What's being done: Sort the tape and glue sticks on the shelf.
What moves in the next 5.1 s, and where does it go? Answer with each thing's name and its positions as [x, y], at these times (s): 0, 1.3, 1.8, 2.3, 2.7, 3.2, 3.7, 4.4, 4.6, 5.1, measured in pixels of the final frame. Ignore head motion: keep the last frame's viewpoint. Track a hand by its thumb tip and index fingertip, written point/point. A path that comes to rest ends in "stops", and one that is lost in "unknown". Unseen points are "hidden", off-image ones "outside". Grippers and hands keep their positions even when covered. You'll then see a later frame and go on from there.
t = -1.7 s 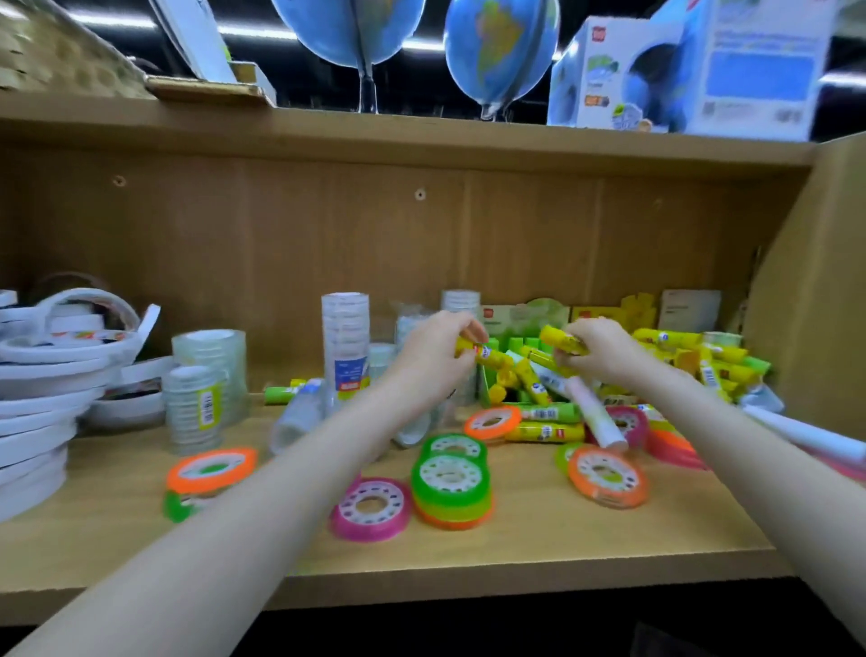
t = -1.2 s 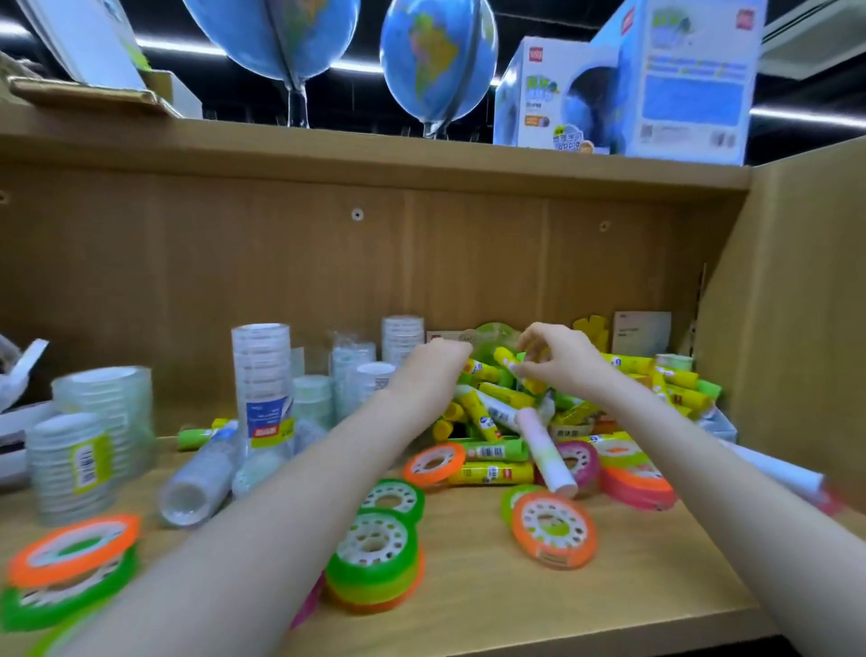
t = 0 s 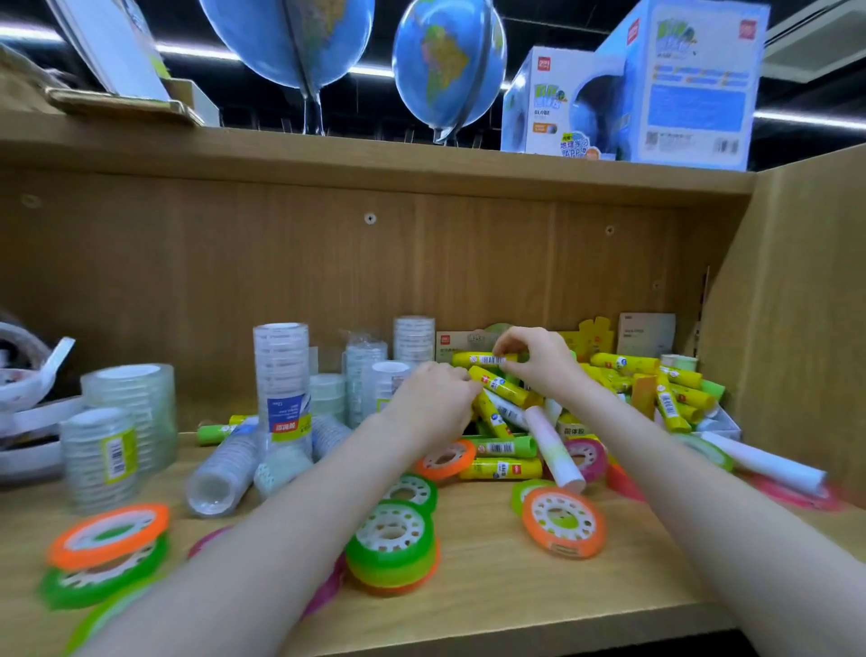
tall clear tape stack with blue label: [283, 387] [285, 382] [172, 377] [127, 411] stops
short clear tape stack with yellow label: [100, 458] [105, 456] [109, 444] hidden hidden hidden [70, 456] stops
green glue stick: [216, 433] [216, 433] [216, 433] [216, 433] [212, 418] [305, 317] [530, 361] [690, 354] [660, 381] [705, 346]
yellow glue stick: [242, 420] [242, 420] hidden hidden hidden [311, 346] hidden hidden hidden [669, 385]
left hand: [466, 392]/[474, 386] [72, 456]/[99, 419] [88, 475]/[83, 413] [157, 426]/[72, 336] [147, 431]/[70, 345] [96, 421]/[59, 354] [386, 440]/[384, 396] [584, 440]/[579, 412] [595, 445]/[585, 419] [587, 434]/[584, 418]
right hand: [502, 360]/[496, 355] [246, 405]/[257, 314] [125, 377]/[149, 288] [213, 427]/[242, 389] [229, 429]/[239, 421] [289, 328]/[296, 323] [522, 394]/[519, 394] [649, 363]/[680, 384] [633, 391]/[650, 388] [671, 357]/[684, 358]

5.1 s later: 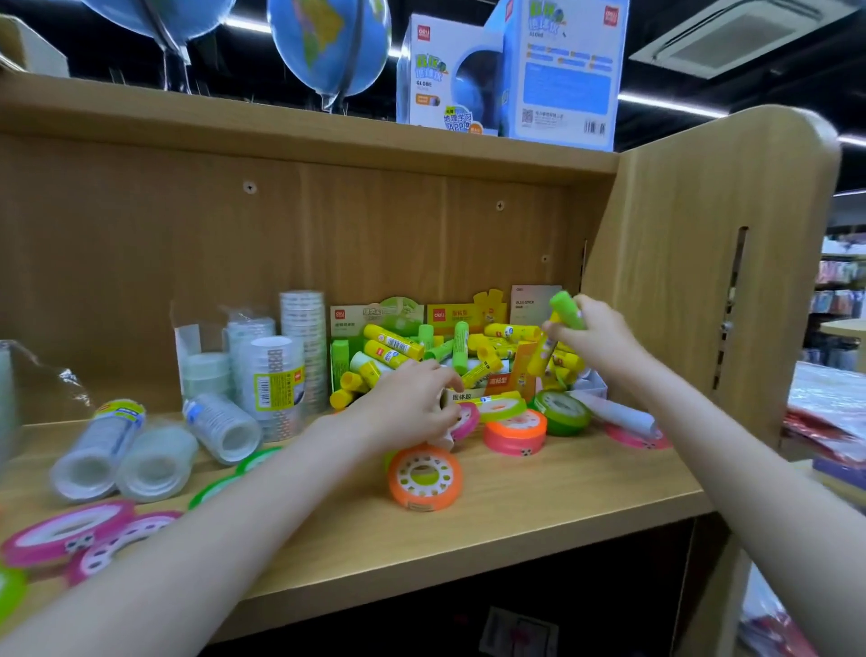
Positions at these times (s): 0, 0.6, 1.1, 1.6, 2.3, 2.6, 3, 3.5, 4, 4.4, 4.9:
green glue stick: [568, 312] [591, 348] [514, 354] [550, 342] [521, 381] [510, 392] [514, 406] [520, 425] [522, 396] [511, 405] [511, 405]
yellow glue stick: [544, 350] [582, 404] [505, 399] hidden hidden hidden hidden hidden hidden hidden hidden
orange tape roll: [424, 477] [424, 477] [424, 477] [424, 477] [424, 477] [424, 477] [424, 477] [424, 477] [424, 477] [424, 477] [392, 500]
stack of orange and pink tape rolls: [514, 431] [486, 439] [475, 446] stops
pink tape roll: [463, 420] [463, 420] [463, 420] [463, 420] [463, 420] [463, 420] [463, 420] [463, 420] [463, 420] [463, 420] [461, 365]
left hand: [460, 397]/[462, 382] [503, 450]/[479, 436] [499, 447]/[497, 423] [460, 423]/[467, 403] [379, 427]/[392, 416] [388, 435]/[401, 419] [366, 437]/[381, 420] [404, 434]/[422, 420] [426, 445]/[436, 431] [391, 447]/[402, 433] [409, 543]/[394, 486]
right hand: [543, 323]/[556, 324] [568, 381]/[578, 370] [491, 377]/[502, 357] [517, 342]/[539, 376] [511, 402]/[512, 371] [511, 412]/[509, 372] [481, 394]/[465, 375] [513, 427]/[508, 405] [513, 420]/[524, 397] [529, 363]/[530, 327] [486, 359]/[477, 352]

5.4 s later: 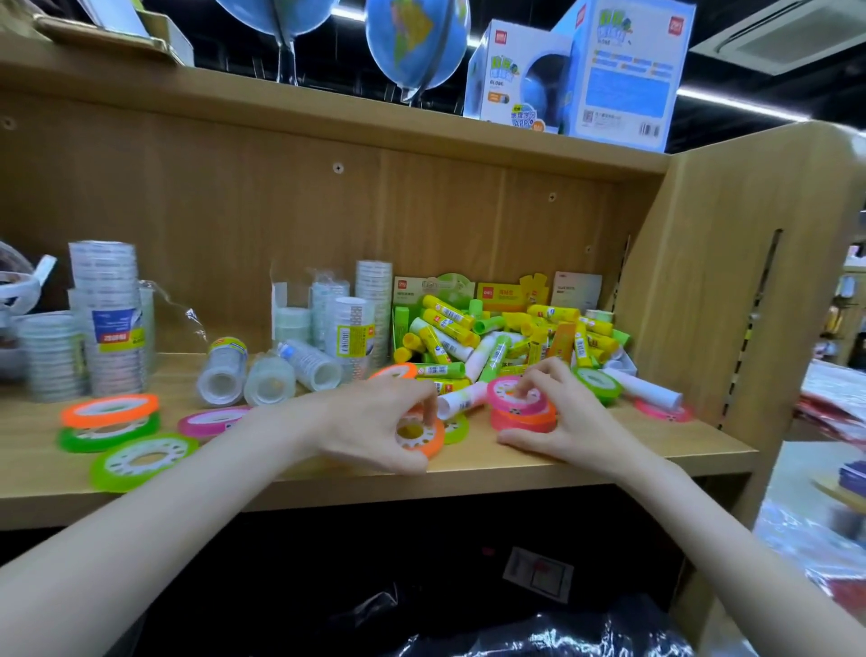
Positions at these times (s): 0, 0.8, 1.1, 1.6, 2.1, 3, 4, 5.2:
pale pink glue stick: [461, 400] [461, 400] [449, 410] [479, 367] [484, 349] stops
orange tape roll: [417, 433] [398, 428] stops
stack of orange and pink tape rolls: [524, 416] [529, 415] [543, 413] [557, 408] [584, 397] [404, 387] [368, 390] [368, 390]
pink tape roll: [516, 394] [521, 393] [535, 389] [550, 387] [570, 372] [395, 368] [358, 370] [358, 370]
slim clear tape tube with yellow label: [223, 371] [223, 371] [223, 371] [223, 371] [223, 371] hidden [224, 348] [221, 307]
small clear tape stack: [269, 382] [269, 382] [269, 382] [269, 382] [269, 382] hidden [269, 362] [239, 367]
slim clear tape tube: [309, 364] [309, 364] [309, 364] [309, 364] [309, 364] [309, 364] hidden [272, 335]
left hand: [427, 460]/[428, 428] [449, 440]/[411, 413] [476, 403]/[438, 399] [478, 376]/[479, 371] [468, 370]/[463, 362] [269, 445]/[292, 386] [212, 361]/[235, 332] [261, 352]/[250, 338]
right hand: [495, 435]/[512, 401] [501, 432]/[519, 408] [518, 423]/[534, 396] [534, 415]/[547, 390] [567, 398]/[568, 382] [376, 401]/[397, 367] [268, 380]/[256, 343] [262, 321]/[250, 292]

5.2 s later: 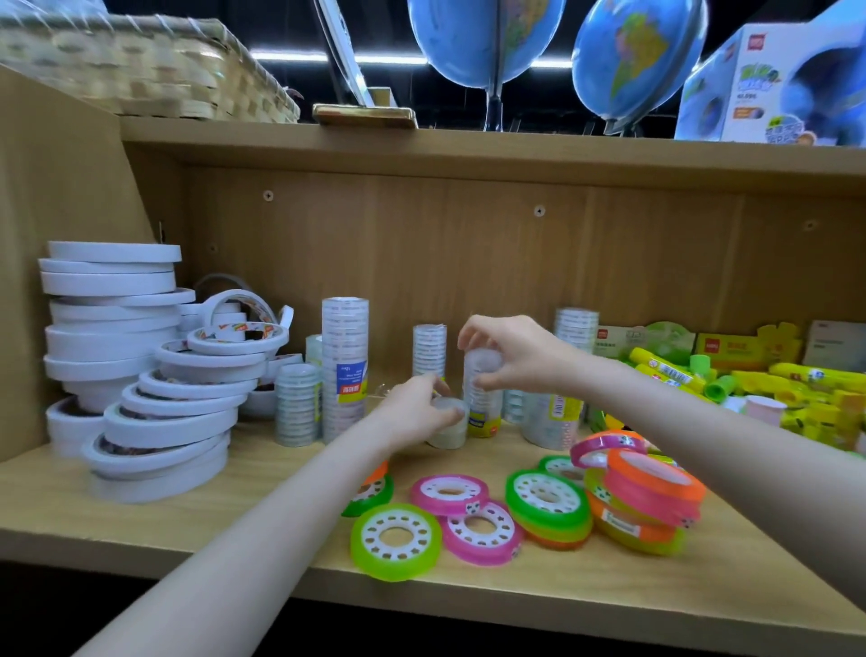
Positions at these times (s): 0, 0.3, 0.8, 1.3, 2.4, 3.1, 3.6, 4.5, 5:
short clear tape stack with yellow label: [298, 404] [298, 404] [298, 404] [298, 404] [298, 398] [345, 392] [421, 418] [369, 391] [364, 396]
orange tape roll: [375, 473] [375, 473] [357, 460] [357, 505] [412, 479] stops
green tape roll: [368, 496] [368, 496] [357, 490] hidden [358, 473] stops
magenta tape roll: [449, 493] [449, 493] [449, 493] [491, 497] [461, 447] [461, 447] [461, 447] hidden hidden
stack of green, yellow and orange tape rolls: [549, 508] [549, 508] [549, 508] [549, 508] [533, 494] [482, 459] [433, 433] stops
orange tape roll: [632, 523] [632, 523] [632, 523] [632, 523] [632, 523] [632, 523] [576, 506] [482, 484] [482, 484]
stack of orange and pink tape rolls: [654, 485] [654, 485] [654, 485] [654, 485] [654, 485] [654, 485] [595, 476] [480, 446] [480, 446]
small clear tape stack: [448, 423] [434, 417] [423, 402] stops
slim clear tape tube: [483, 392] [454, 381] [451, 374] stops
left hand: [466, 407]/[448, 389] [435, 416]/[422, 384] [388, 471]/[394, 444] [418, 500]/[407, 481] [342, 436]/[323, 398] [383, 400]/[378, 374] [470, 482]/[454, 429] [369, 409]/[362, 371] [407, 389]/[409, 366]
right hand: [474, 376]/[459, 343] [445, 360]/[445, 336] [448, 446]/[440, 430] [482, 544]/[461, 489] [531, 523]/[489, 462] [468, 427]/[479, 403] [561, 536]/[542, 431] [530, 441]/[528, 415] [626, 467]/[592, 430]

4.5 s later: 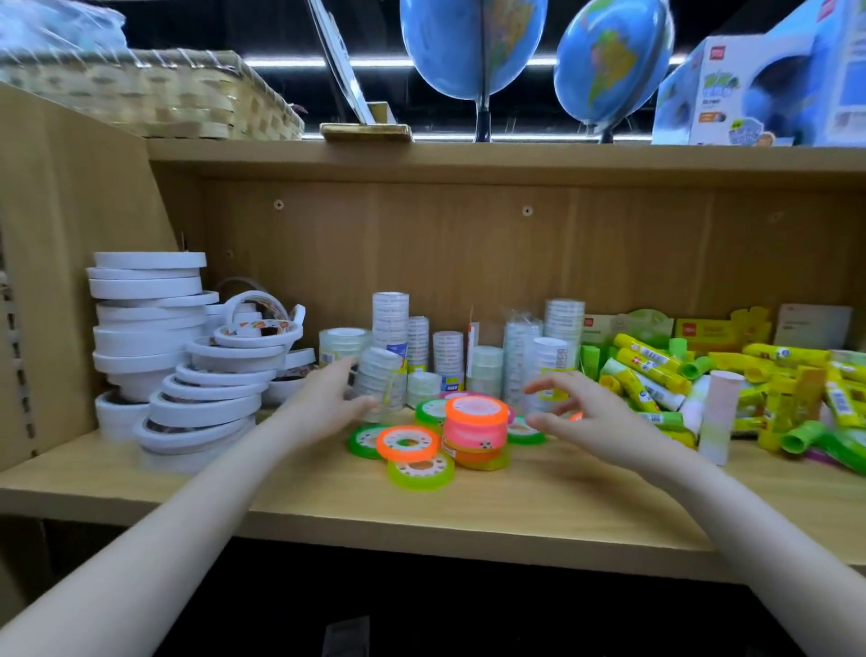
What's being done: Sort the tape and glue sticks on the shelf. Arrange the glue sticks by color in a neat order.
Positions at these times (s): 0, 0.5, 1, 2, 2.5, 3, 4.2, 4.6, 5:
short clear tape stack with yellow label: [376, 379] [366, 384] [357, 387] stops
green glue stick: [804, 436] [804, 436] [804, 436] [804, 436] [804, 436] [804, 436] [804, 436] [804, 436] [816, 459]
pale pink glue stick: [719, 417] [719, 417] [719, 417] [719, 417] [763, 428] [778, 425] stops
orange tape roll: hidden [593, 427] [510, 416] [513, 423] stops
stack of orange and pink tape rolls: [476, 421] [476, 421] [465, 422] [410, 412] stops
dark green tape roll: [847, 448] [847, 448] [847, 448] [847, 448] [847, 448] [862, 454] [856, 497] [786, 487] [772, 484]
left hand: [377, 394]/[370, 362] [410, 374]/[412, 354] [489, 453]/[487, 395] [712, 471]/[698, 388] [720, 464]/[700, 401] [724, 460]/[695, 387] [839, 513]/[847, 487] [827, 505]/[767, 475] [827, 502]/[756, 469]
right hand: [519, 416]/[518, 394] [608, 439]/[578, 409] [538, 428]/[519, 397] [858, 492]/[860, 434] [735, 445]/[742, 425] [857, 452]/[865, 417] outside [804, 423]/[815, 397] [834, 470]/[804, 444]

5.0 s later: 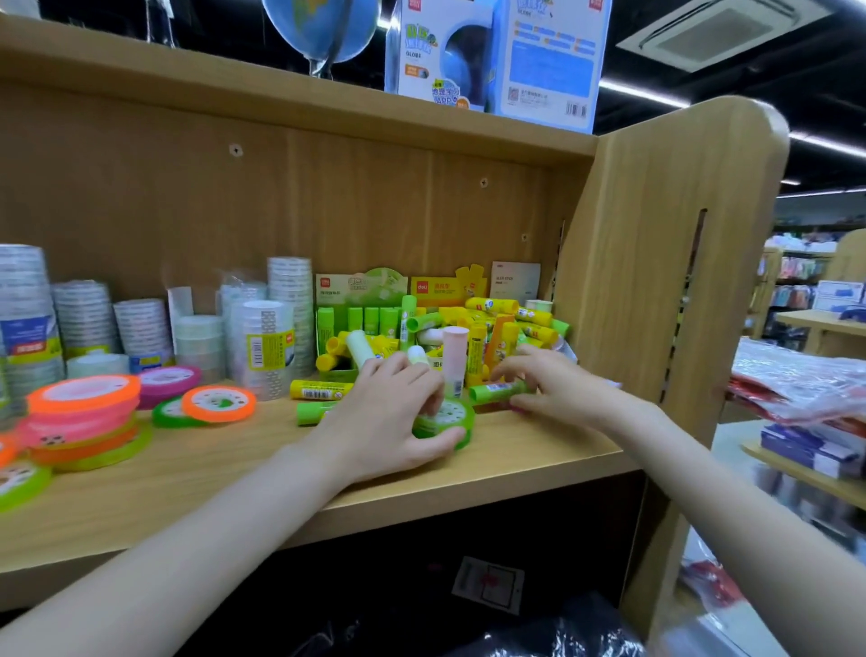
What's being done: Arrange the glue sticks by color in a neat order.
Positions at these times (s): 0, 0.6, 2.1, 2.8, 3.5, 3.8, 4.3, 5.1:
green glue stick: [495, 392] [522, 358] stops
white glue stick: hidden [565, 374] [554, 355] stops
dark green tape roll: [442, 421] [438, 422] [410, 446] [329, 455] [142, 441] [120, 442] stops
pink tape roll: [505, 396] [505, 396] [499, 395] [411, 458] [211, 453] [200, 448] stops
coral pink tape roll: [600, 400] [600, 400] hidden [477, 458] [275, 442] [275, 441] [257, 438] [157, 379]
left hand: [465, 430]/[427, 411] [458, 431]/[423, 411] [426, 479]/[422, 447] [365, 481]/[357, 421] [176, 430]/[159, 417] [166, 419]/[136, 436] [242, 460]/[258, 389] [180, 337]/[177, 339]
right hand: [503, 398]/[488, 380] [545, 351]/[553, 334] [501, 412]/[496, 384] [415, 484]/[430, 449] [210, 479]/[231, 451] [215, 483]/[236, 409] [262, 445]/[275, 437] [297, 428]/[291, 402]

